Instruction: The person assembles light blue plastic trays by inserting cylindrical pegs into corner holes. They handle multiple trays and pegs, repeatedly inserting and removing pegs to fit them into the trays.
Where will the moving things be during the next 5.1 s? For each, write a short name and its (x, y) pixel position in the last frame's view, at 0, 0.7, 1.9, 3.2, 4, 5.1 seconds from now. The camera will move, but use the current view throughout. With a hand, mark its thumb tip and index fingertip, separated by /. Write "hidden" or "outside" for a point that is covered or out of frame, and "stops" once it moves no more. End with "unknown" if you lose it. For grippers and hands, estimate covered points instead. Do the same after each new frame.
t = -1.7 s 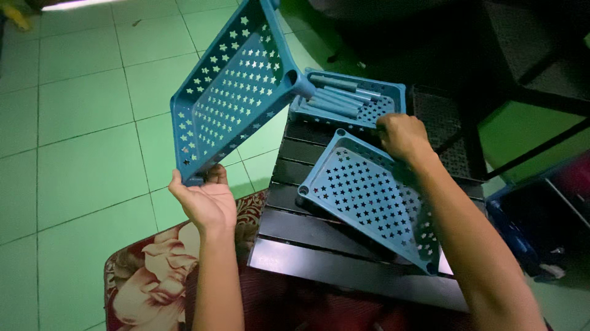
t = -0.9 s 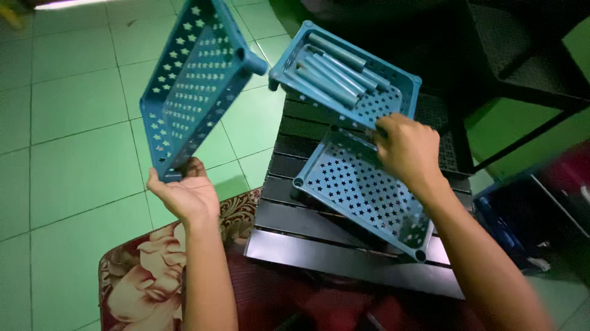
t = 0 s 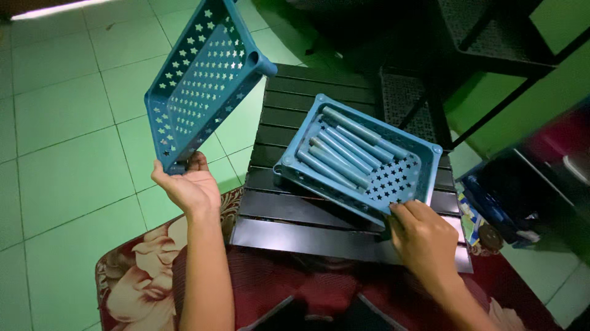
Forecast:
blue star-perforated tray: (203, 85) (206, 85) (203, 84) (216, 88) (213, 90) (238, 97)
blue star-perforated tray holding pegs: (358, 158) (344, 150) (333, 127) (336, 131) (336, 96) (339, 89)
blue star-perforated tray: (327, 195) (327, 195) (301, 154) (314, 164) (306, 128) (309, 141)
blue cylindrical peg: (350, 125) (339, 117) (336, 95) (335, 95) (351, 73) (361, 74)
blue cylindrical peg: (391, 148) (377, 140) (366, 123) (365, 124) (363, 105) (361, 105)
left hand: (151, 162)/(166, 146) (152, 163)/(166, 147) (150, 162)/(164, 146) (157, 162)/(172, 146) (154, 162)/(168, 146) (164, 160)/(180, 143)
right hand: (390, 219)/(393, 208) (369, 207)/(373, 192) (337, 176)/(334, 157) (369, 193)/(369, 185) (330, 153)/(331, 147) (321, 142)/(317, 136)

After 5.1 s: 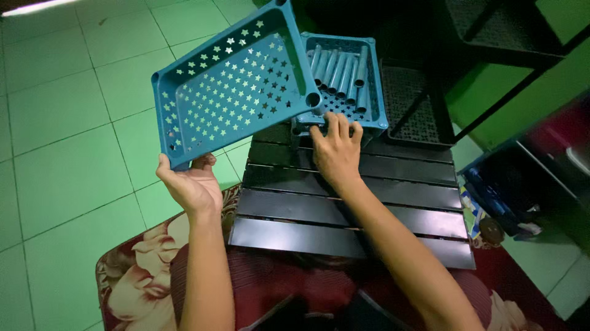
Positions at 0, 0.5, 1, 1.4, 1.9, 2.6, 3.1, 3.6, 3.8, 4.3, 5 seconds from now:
blue star-perforated tray: (234, 90) (251, 98) (330, 149) (299, 134) (270, 123) (312, 113) (292, 104) (204, 133) (200, 130) (193, 131) (317, 160)
blue cylindrical peg: (362, 65) (363, 65) (363, 65) (363, 65) (363, 65) (363, 65) (363, 65) (363, 65) (363, 65) (353, 55) (448, 158)
left hand: (157, 157)/(175, 140) (165, 153)/(184, 138) (242, 171)/(246, 139) (248, 168)/(257, 164) (214, 159)/(235, 140) (277, 275)/(296, 253) (284, 180)/(276, 160) (151, 142)/(170, 123) (149, 145)/(168, 123) (141, 145)/(161, 123) (294, 199)/(296, 193)
right hand: (321, 137)/(317, 131) (334, 152)/(338, 138) (409, 174)/(404, 152) (380, 158)/(377, 137) (350, 184)/(342, 173) (388, 157)/(399, 143) (340, 161)/(347, 118) (391, 94)/(388, 91) (369, 78)/(374, 73) (365, 76)/(364, 81) (421, 181)/(411, 171)

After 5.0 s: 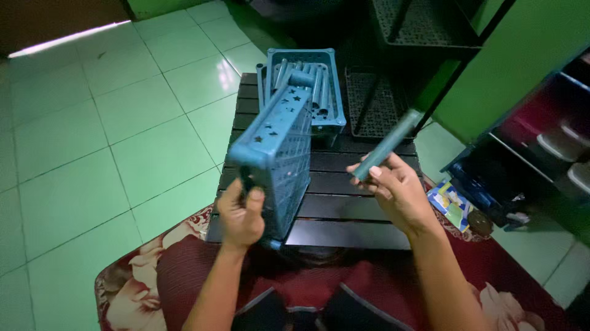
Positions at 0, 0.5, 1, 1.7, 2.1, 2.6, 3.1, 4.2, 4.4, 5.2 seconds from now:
blue star-perforated tray: (277, 156) (326, 143) (329, 144) (325, 133) (334, 146) (336, 150) (334, 151) (337, 144) stops
blue cylindrical peg: (387, 145) (414, 176) (398, 184) (388, 198) (379, 200) (364, 203) (363, 202) (365, 190) stops
left hand: (257, 192)/(261, 188) (320, 205)/(315, 199) (315, 209)/(302, 164) (309, 165)/(328, 163) (318, 171)/(330, 136) (323, 172)/(322, 124) (322, 172)/(322, 123) (324, 166)/(323, 113) (324, 165)/(321, 112) (321, 162)/(327, 139)
right hand: (372, 169)/(364, 162) (384, 189)/(389, 167) (379, 193)/(384, 172) (394, 207)/(385, 189) (384, 214)/(383, 186) (368, 216)/(373, 188) (372, 214)/(366, 194) (363, 209)/(387, 192) (358, 210)/(381, 192) (376, 199)/(391, 192)

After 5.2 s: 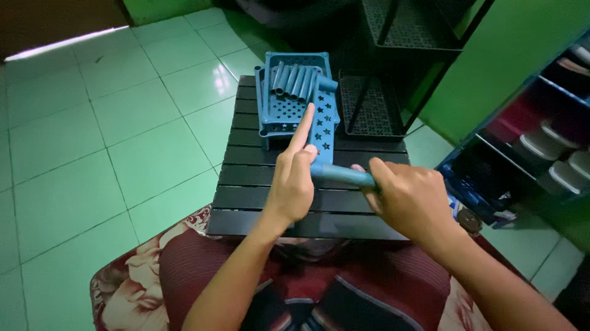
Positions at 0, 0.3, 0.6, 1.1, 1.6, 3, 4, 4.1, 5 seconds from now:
blue star-perforated tray: (322, 133) (314, 130) (304, 132) (236, 170) (200, 149) (197, 156) (298, 141) (304, 143) (318, 155)
blue cylindrical peg: (350, 176) (347, 175) (331, 170) (186, 159) (84, 138) (90, 155) (345, 192) (351, 193) (378, 183)
blue cylindrical peg: hidden hidden hidden (317, 91) (317, 91) (324, 119) (364, 114) (372, 111) (358, 111)
left hand: (309, 150)/(314, 131) (304, 148)/(309, 125) (290, 159)/(290, 117) (211, 180)/(200, 169) (134, 153)/(149, 140) (141, 168)/(145, 153) (306, 196)/(295, 177) (311, 194)/(300, 174) (299, 115)/(299, 90)
right hand: (361, 186)/(375, 178) (352, 195)/(370, 184) (345, 169)/(341, 186) (345, 106)/(312, 127) (309, 108)/(312, 106) (341, 100)/(332, 88) (367, 114)/(358, 101) (376, 112)/(367, 100) (361, 112)/(355, 103)

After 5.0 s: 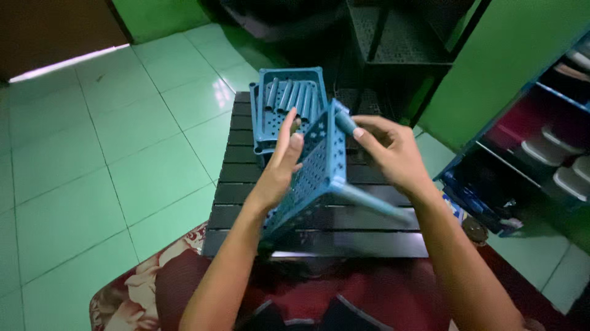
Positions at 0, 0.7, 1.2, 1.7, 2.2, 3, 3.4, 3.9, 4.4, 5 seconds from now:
blue cylindrical peg: (373, 202) (361, 205) (364, 233) (366, 231) (368, 228) (373, 226) (363, 233) (363, 223) stops
blue cylindrical peg: (352, 129) (359, 126) (366, 129) (360, 129) (364, 129) (356, 122) (351, 127) (347, 119) stops
left hand: (290, 139)/(293, 110) (302, 120)/(311, 101) (326, 133)/(334, 107) (324, 134)/(331, 97) (325, 133)/(329, 93) (330, 138)/(325, 98) (326, 143)/(336, 105) (322, 138)/(332, 102) (322, 139)/(334, 101) (321, 134)/(329, 97)
right hand: (354, 131)/(348, 121) (368, 138)/(362, 124) (372, 139)/(369, 121) (376, 135)/(368, 123) (370, 141)/(370, 128) (360, 136)/(370, 121) (353, 140)/(379, 135) (348, 132)/(368, 125) (356, 121)/(368, 122) (352, 136)/(363, 118)

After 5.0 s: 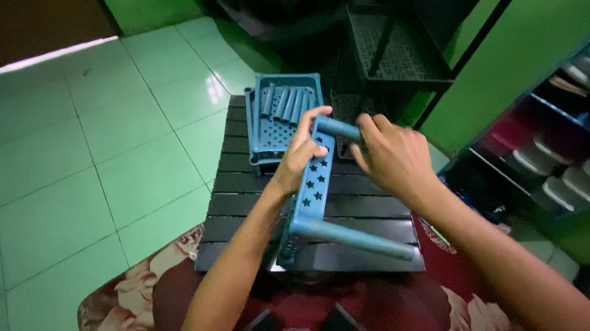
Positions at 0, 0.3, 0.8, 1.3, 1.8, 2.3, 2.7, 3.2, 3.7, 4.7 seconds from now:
blue star-perforated tray: (309, 191) (310, 192) (310, 191) (282, 185) (258, 201) (236, 145) (193, 93) (159, 105) (151, 108) (154, 111)
blue cylindrical peg: (361, 240) (361, 243) (365, 244) (333, 224) (183, 183) (164, 66) (86, 35) (56, 55) (55, 60) (58, 62)
blue cylindrical peg: (345, 130) (348, 134) (349, 134) (333, 122) (208, 115) (210, 37) (168, 9) (131, 31) (127, 39) (124, 40)
left hand: (320, 148)/(329, 110) (323, 155)/(336, 113) (325, 154)/(338, 115) (290, 138)/(300, 109) (186, 166)/(216, 146) (163, 190)/(192, 154) (230, 152)/(233, 136) (187, 147)/(191, 129) (186, 152)/(194, 139) (187, 150)/(194, 137)
right hand: (352, 150)/(364, 132) (358, 147)/(373, 143) (361, 151)/(361, 145) (371, 127)/(381, 98) (334, 200)/(330, 186) (304, 171)/(293, 164) (266, 124)/(282, 114) (287, 117)/(287, 112) (282, 117)/(270, 112) (287, 120)/(271, 115)

